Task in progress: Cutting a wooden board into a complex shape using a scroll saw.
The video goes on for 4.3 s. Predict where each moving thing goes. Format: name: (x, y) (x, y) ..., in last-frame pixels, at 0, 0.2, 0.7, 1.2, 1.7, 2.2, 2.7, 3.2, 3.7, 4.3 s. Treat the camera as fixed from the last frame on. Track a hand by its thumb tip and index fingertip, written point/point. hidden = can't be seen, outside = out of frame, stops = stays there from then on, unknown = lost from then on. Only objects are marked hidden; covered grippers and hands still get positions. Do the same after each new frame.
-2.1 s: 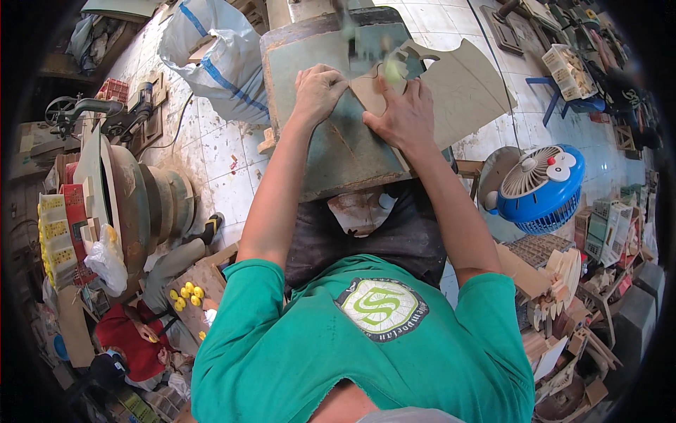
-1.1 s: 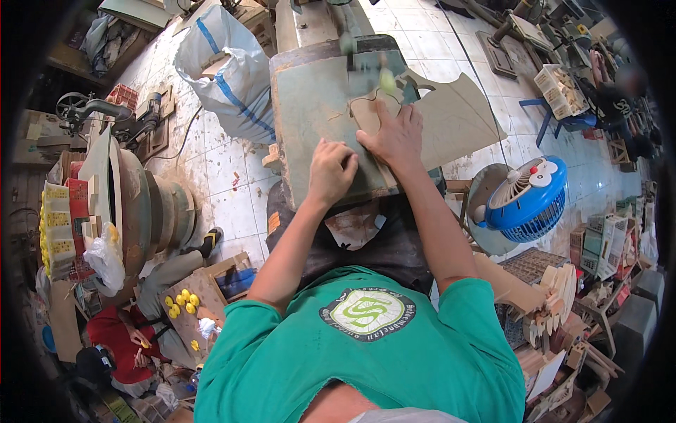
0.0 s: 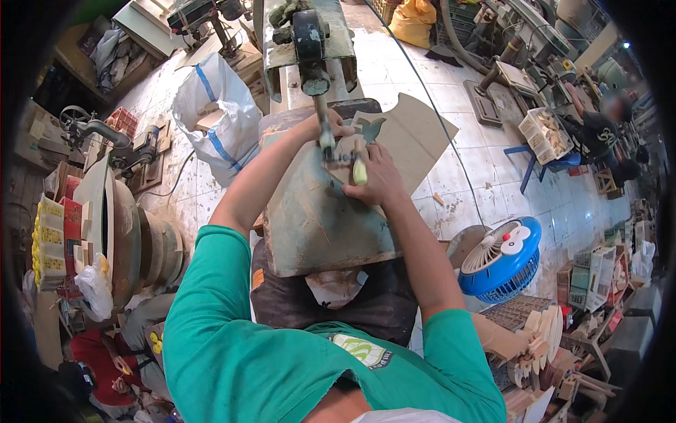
wooden board with traced patterns and cut-outs: (408, 143) (405, 143) (404, 140) (404, 145) (406, 148) (415, 171) (397, 179) (398, 179) (399, 208) (385, 232)
small wooden offcut: hidden (341, 123) (345, 118) (242, 81) hidden hidden hidden hidden hidden hidden
left hand: (351, 130)/(336, 138) (350, 127)/(338, 132) (348, 127)/(341, 129) (235, 76)/(234, 93) (237, 167)/(241, 176) (385, 247)/(372, 213) (378, 238)/(374, 214) (373, 239)/(366, 215) (364, 246)/(358, 228) (352, 252)/(345, 239)
right hand: (345, 187)/(358, 152) (346, 189)/(357, 154) (350, 193)/(358, 154) (353, 193)/(359, 153) (351, 189)/(358, 154) (349, 196)/(364, 159) (399, 169)/(411, 155) (437, 177)/(436, 176) (434, 220)/(432, 216) (426, 252)/(422, 244)

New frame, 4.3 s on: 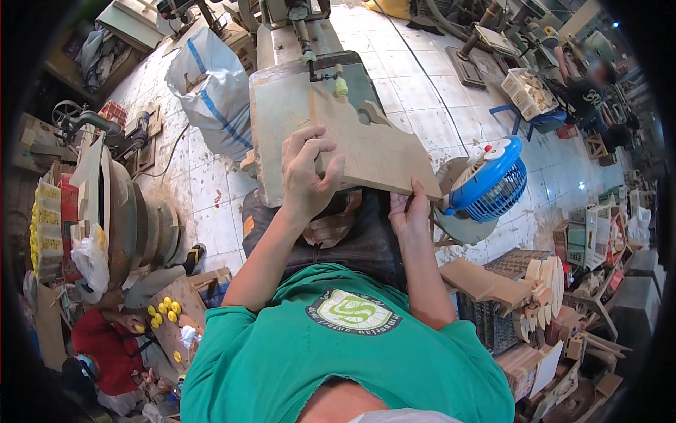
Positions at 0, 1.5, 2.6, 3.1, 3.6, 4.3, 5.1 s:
wooden board with traced patterns and cut-outs: (370, 151) (367, 226) (364, 210) (364, 194) (360, 181) (373, 162) (379, 151)
left hand: (338, 159)/(330, 146) (303, 151)/(292, 129) (300, 225)/(300, 178) (306, 203)/(304, 155) (305, 190)/(304, 145) (316, 183)/(309, 140) (330, 172)/(317, 134)
right hand: (413, 177)/(409, 172) (411, 268)/(403, 257) (421, 261)/(414, 258) (391, 254)/(425, 226) (368, 244)/(390, 198) (339, 193)/(352, 140) (353, 175)/(348, 131)

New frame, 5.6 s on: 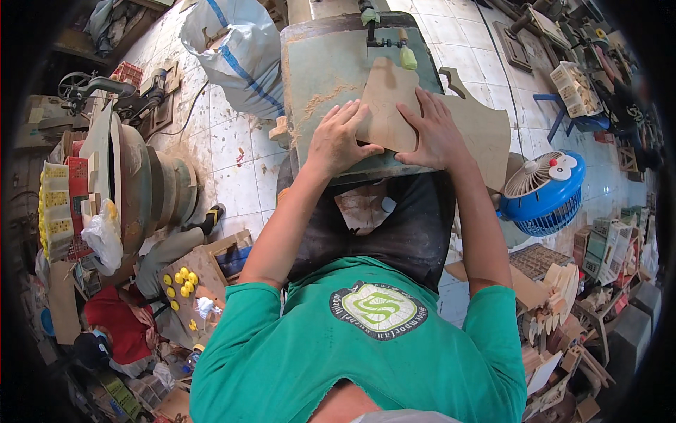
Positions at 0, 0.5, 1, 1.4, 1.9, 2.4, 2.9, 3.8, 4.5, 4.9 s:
wooden board with traced patterns and cut-outs: (433, 131) (433, 130) (434, 130) (433, 128) (432, 127) (431, 127) (431, 127) (431, 126) (426, 135) (419, 137)
left hand: (378, 148)/(365, 104) (379, 148)/(365, 105) (378, 147)/(364, 104) (377, 147)/(364, 104) (376, 147)/(364, 106) (375, 148)/(363, 105) (374, 147)/(363, 104) (373, 145)/(362, 101) (361, 143)/(358, 99) (359, 144)/(357, 100)
right hand: (402, 155)/(399, 103) (403, 153)/(398, 104) (402, 153)/(398, 104) (402, 153)/(397, 104) (401, 153)/(396, 105) (399, 153)/(396, 106) (398, 152)/(395, 105) (396, 152)/(395, 103) (382, 148)/(393, 105) (386, 98)/(388, 76)

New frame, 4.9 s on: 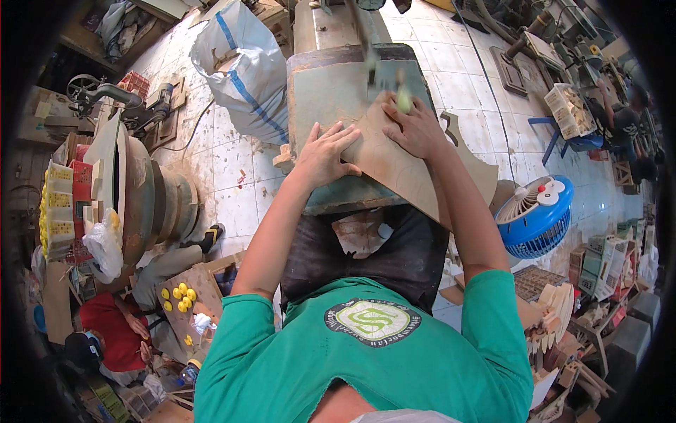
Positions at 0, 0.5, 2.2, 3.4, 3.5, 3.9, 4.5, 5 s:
wooden board with traced patterns and cut-outs: (414, 167) (406, 173) (391, 188) (381, 188) (380, 188) (380, 186) (369, 184) (363, 181)
left hand: (358, 174)/(357, 131) (347, 168)/(354, 128) (355, 181)/(324, 140) (342, 173)/(322, 126) (341, 172)/(322, 126) (374, 280)/(382, 232) (353, 275)/(369, 232) (334, 268)/(353, 228)

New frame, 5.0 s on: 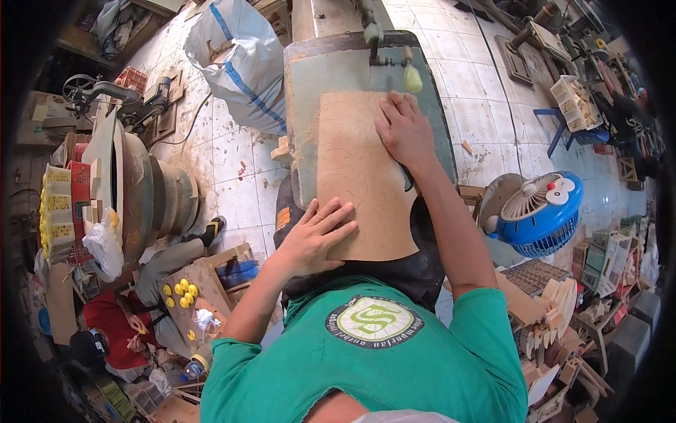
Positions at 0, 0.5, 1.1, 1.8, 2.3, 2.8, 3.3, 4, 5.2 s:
wooden board with traced patterns and cut-outs: (365, 174) (357, 172) (352, 169) (346, 163) (337, 159) (324, 148) (315, 136) (320, 96) (325, 83)
left hand: (336, 264)/(355, 223) (327, 261)/(338, 221) (329, 255)/(310, 214) (314, 246)/(299, 201) (301, 233)/(285, 195) (266, 199)/(252, 176) (302, 212)/(260, 178) (257, 125)/(246, 108) (258, 101)/(250, 88)
right hand: (380, 122)/(385, 103) (382, 120)/(387, 100) (381, 126)/(389, 98) (379, 122)/(391, 96) (376, 120)/(392, 96) (378, 135)/(392, 100) (378, 146)/(392, 105) (373, 156)/(384, 124) (363, 150)/(378, 122)

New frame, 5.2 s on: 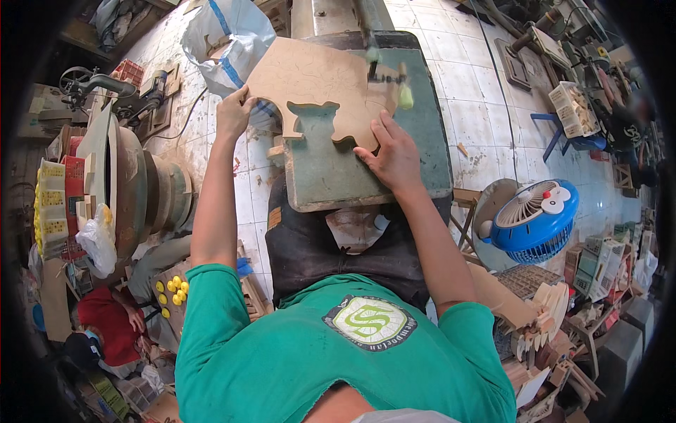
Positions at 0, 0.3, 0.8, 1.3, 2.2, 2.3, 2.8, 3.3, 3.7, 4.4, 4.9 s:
wooden board with traced patterns and cut-outs: (322, 82) (320, 83) (315, 87) (312, 90) (310, 95) (310, 95) (304, 102) (302, 104) (300, 104) (308, 143) (307, 145)
left hand: (255, 99)/(246, 85) (254, 101)/(245, 87) (250, 113)/(241, 102) (248, 122)/(238, 111) (246, 145)/(237, 136) (247, 148)/(238, 139) (253, 167)/(241, 155) (228, 115)/(216, 109) (234, 123)/(227, 110) (253, 208)/(236, 180) (258, 208)/(241, 177)
right hand: (359, 151)/(375, 124) (360, 151)/(375, 121) (366, 148)/(378, 118) (370, 145)/(379, 113) (377, 136)/(380, 111) (378, 136)/(381, 110) (383, 130)/(383, 111) (354, 134)/(379, 110) (356, 130)/(376, 107) (374, 131)/(376, 107) (371, 143)/(358, 120)

